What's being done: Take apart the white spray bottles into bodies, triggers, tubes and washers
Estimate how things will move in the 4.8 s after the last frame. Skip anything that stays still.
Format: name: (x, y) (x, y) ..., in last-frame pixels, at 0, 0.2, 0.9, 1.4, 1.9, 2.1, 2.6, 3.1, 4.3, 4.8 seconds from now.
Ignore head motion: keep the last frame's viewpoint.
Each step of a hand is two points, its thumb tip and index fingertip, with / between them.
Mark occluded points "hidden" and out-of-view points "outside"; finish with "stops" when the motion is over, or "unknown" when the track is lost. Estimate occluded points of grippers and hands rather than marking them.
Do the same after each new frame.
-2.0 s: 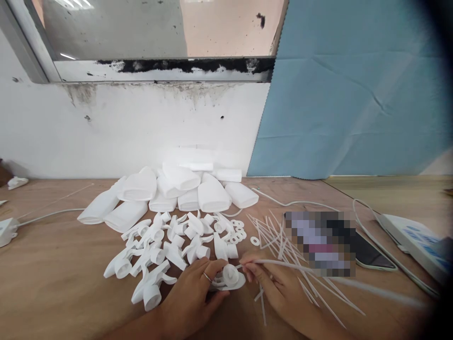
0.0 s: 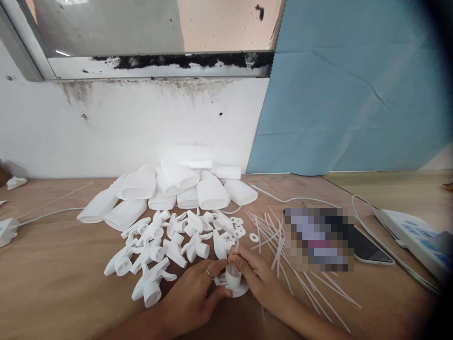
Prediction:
white spray trigger head: (233, 280) (232, 280) (234, 272) (235, 276) (234, 279) (235, 278) (261, 243) (324, 197) (285, 196) (243, 204)
thin translucent dip tube: (239, 227) (245, 213) (231, 216) (229, 219) (227, 218) (226, 217) (223, 216) (279, 202) hidden hidden
white spray bottle body: (138, 184) (138, 184) (138, 184) (139, 181) (138, 182) (136, 184) (132, 181) (171, 196) (245, 259) (238, 281)
left hand: (229, 291)/(234, 261) (229, 293)/(232, 263) (166, 202)/(161, 203) (137, 190)/(146, 201) (139, 195)/(141, 195) (134, 192)/(140, 195) (145, 201)/(145, 197) (155, 216)/(158, 208) (242, 316)/(245, 273) outside/(241, 271)
right hand: (233, 253)/(234, 269) (236, 252)/(230, 259) (251, 276)/(234, 258) (249, 277)/(233, 262) (248, 280)/(231, 263) (249, 280)/(232, 263) (263, 251)/(256, 230) (339, 200)/(308, 191) (294, 202)/(275, 203) (247, 209)/(239, 216)

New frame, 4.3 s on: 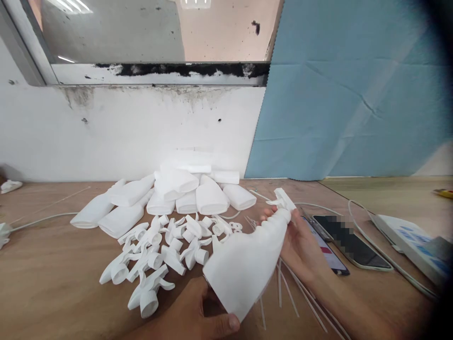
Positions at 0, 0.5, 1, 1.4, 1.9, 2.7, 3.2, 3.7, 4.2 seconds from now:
white spray trigger head: (282, 201) (243, 209) (225, 219) (228, 219) stops
white spray bottle body: (244, 264) (238, 288) (230, 291) (234, 293) (233, 293) (234, 293) (234, 294) (235, 294) (239, 295)
left hand: (241, 325)/(244, 279) outside/(240, 277) (225, 311)/(204, 235) (228, 309)/(211, 237) (227, 308)/(211, 235) (228, 307)/(213, 236) (228, 308)/(212, 237) (228, 310)/(213, 237) (230, 313)/(211, 237)
right hand: (291, 207)/(273, 208) (246, 214)/(237, 221) (228, 225)/(212, 238) (233, 227)/(218, 233) (234, 227)/(217, 242) (233, 227)/(214, 244) (231, 227)/(214, 243) (232, 228)/(216, 242) (234, 224)/(224, 245)

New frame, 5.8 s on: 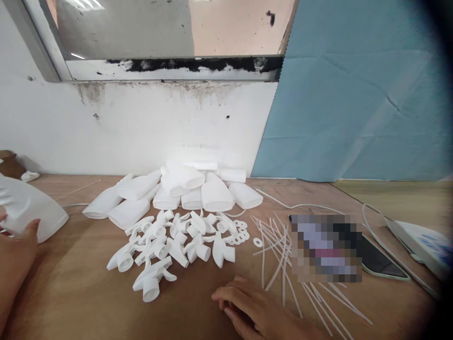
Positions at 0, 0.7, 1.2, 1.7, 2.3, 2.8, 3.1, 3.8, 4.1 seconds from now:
white spray trigger head: (222, 251) (222, 251) (222, 251) (225, 264) (229, 270) (224, 270) (226, 272) stops
small white washer: (258, 242) (258, 242) (258, 242) (252, 245) (245, 249) (225, 264) stops
right hand: (233, 310)/(215, 305) (231, 310)/(216, 311) (255, 244)/(248, 232) (259, 243)/(251, 238) (257, 257)/(245, 247) (237, 285)/(224, 269) (235, 284)/(224, 265) (238, 280)/(226, 271) (239, 281)/(225, 267)

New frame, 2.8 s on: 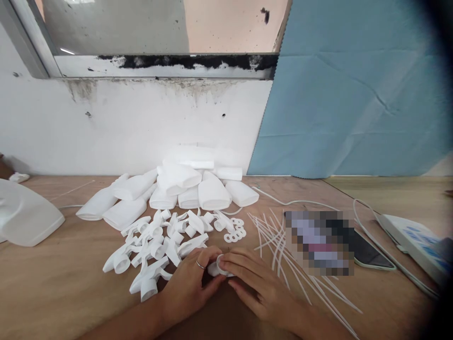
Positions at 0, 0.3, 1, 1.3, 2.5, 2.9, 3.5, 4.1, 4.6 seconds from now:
white spray trigger head: (222, 267) (223, 268) (225, 268) (226, 269) (231, 269) (232, 270) (230, 272) stops
small white washer: (222, 262) (224, 260) (224, 260) (224, 261) (227, 265) (227, 267) (229, 271) hidden hidden
thin translucent dip tube: hidden hidden hidden hidden (276, 265) (281, 248) (283, 235) (242, 214) (242, 216)
left hand: (221, 277)/(223, 256) (222, 281)/(228, 267) (223, 280)/(229, 268) (223, 281)/(229, 269) (220, 277)/(227, 261) (222, 284)/(230, 260) (224, 285)/(234, 260) (224, 285)/(232, 261) (220, 277)/(229, 240)
right hand: (235, 281)/(221, 266) (232, 280)/(221, 262) (235, 276)/(223, 268) (236, 277)/(222, 263) (273, 222)/(266, 216) (270, 223)/(263, 219) (240, 259)/(235, 270) (227, 260)/(229, 274) (229, 272)/(227, 274)

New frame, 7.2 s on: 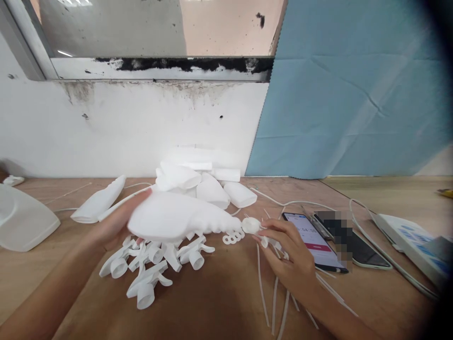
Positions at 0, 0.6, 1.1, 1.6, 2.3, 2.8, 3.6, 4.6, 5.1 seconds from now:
white spray trigger head: (263, 236) (312, 198) (269, 168) (238, 195) (212, 215) stops
white spray bottle body: (177, 216) (226, 257) (222, 273) (233, 285) (218, 289) (219, 289) stops
left hand: (157, 193)/(161, 206) (199, 247)/(212, 281) (210, 272)/(240, 313) (225, 287)/(232, 285) (211, 269)/(203, 227) (208, 267)/(203, 230) (209, 265)/(202, 227) (199, 239)/(199, 223) (200, 230)/(204, 224)
right hand: (265, 239)/(258, 235) (309, 204)/(353, 168) (275, 179)/(280, 145) (240, 206)/(240, 199) (215, 223)/(212, 230) (220, 226)/(205, 240) (220, 222)/(206, 237) (217, 224)/(203, 238) (217, 222)/(202, 232)

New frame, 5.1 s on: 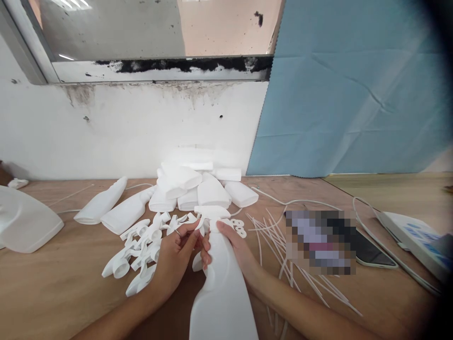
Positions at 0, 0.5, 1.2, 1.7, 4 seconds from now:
white spray trigger head: (212, 214) (213, 214) (214, 214) (214, 217) (10, 174)
white spray bottle body: (224, 288) (222, 288) (224, 289) (233, 291) (38, 225)
left hand: (201, 230)/(205, 224) (201, 231)/(205, 225) (202, 232)/(207, 230) (202, 236)/(202, 226) (187, 294)/(189, 286)
right hand: (218, 222)/(203, 232) (222, 219)/(204, 239) (219, 221)/(207, 230) (218, 225)/(215, 248) (241, 254)/(229, 248)

